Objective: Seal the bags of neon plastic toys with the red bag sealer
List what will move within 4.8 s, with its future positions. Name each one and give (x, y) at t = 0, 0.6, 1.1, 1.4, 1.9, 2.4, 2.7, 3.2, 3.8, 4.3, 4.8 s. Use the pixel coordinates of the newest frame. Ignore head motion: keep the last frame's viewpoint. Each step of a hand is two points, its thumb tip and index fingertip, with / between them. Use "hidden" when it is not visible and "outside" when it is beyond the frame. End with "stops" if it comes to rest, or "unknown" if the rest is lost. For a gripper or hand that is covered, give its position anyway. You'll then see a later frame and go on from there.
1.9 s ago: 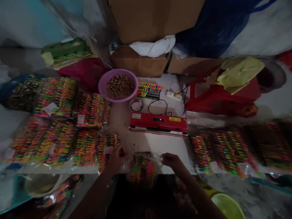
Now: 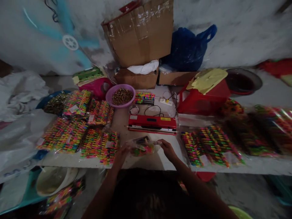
clear bag of neon toys: (142, 147) (152, 157) (152, 156) (149, 149) (152, 143) (151, 146) (151, 144) stops
left hand: (131, 149)/(132, 145) (136, 153)/(134, 156) (140, 139)/(141, 144) (139, 129)/(139, 133) (135, 126)/(135, 127) (141, 127)/(140, 126) (140, 125)/(140, 126) (141, 126)/(143, 126) (141, 123)/(141, 124) stops
right hand: (159, 142)/(156, 143) (174, 149)/(173, 155) (164, 139)/(165, 144) (160, 131)/(160, 134) (171, 128)/(171, 130) (163, 128)/(164, 130) (165, 127)/(164, 129) (165, 127)/(163, 127) (166, 126)/(164, 127) (165, 124)/(164, 125) (165, 127)/(164, 127)

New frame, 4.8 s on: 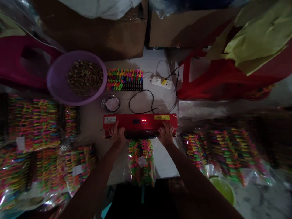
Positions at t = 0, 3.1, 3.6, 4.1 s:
clear bag of neon toys: (141, 162) hidden (3, 129) (3, 129)
clear bag of neon toys: (79, 168) (79, 168) (82, 172) (84, 195)

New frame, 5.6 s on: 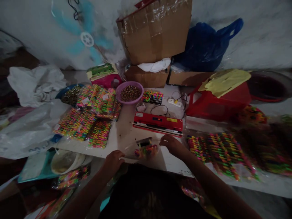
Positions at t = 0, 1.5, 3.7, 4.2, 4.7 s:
clear bag of neon toys: (145, 150) (151, 153) (154, 146) stops
left hand: (124, 159)/(125, 159) (141, 137)/(139, 141) (150, 124)/(147, 124) unknown
right hand: (164, 143)/(158, 145) (165, 140)/(165, 145) (167, 126)/(167, 127) stops

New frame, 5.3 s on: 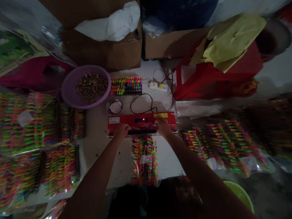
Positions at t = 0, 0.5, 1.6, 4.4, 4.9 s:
clear bag of neon toys: (144, 160) (144, 160) (50, 183) stops
left hand: (130, 128)/(130, 129) (128, 127)/(128, 131) (129, 127)/(129, 123) unknown
right hand: (157, 125)/(155, 125) (156, 126)/(153, 124) (158, 129)/(154, 127) (101, 184)/(90, 183) (89, 196)/(75, 201)

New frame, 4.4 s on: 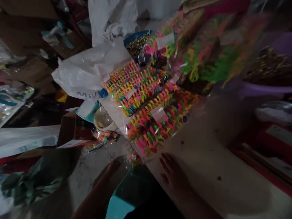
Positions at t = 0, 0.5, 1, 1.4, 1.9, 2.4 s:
clear bag of neon toys: (134, 158) (134, 158) (134, 158) (98, 154) outside outside
right hand: (163, 173)/(158, 159) (142, 163)/(134, 153) (145, 160)/(135, 152) (145, 161)/(136, 152) outside unknown

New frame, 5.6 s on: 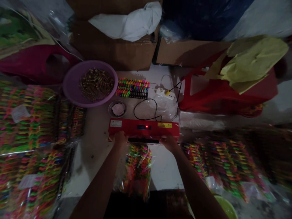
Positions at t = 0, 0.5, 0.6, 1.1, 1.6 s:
right hand: (160, 140)/(160, 141) (161, 137)/(159, 136) (163, 138)/(162, 138) (160, 135)/(158, 135) (160, 137)/(160, 138)

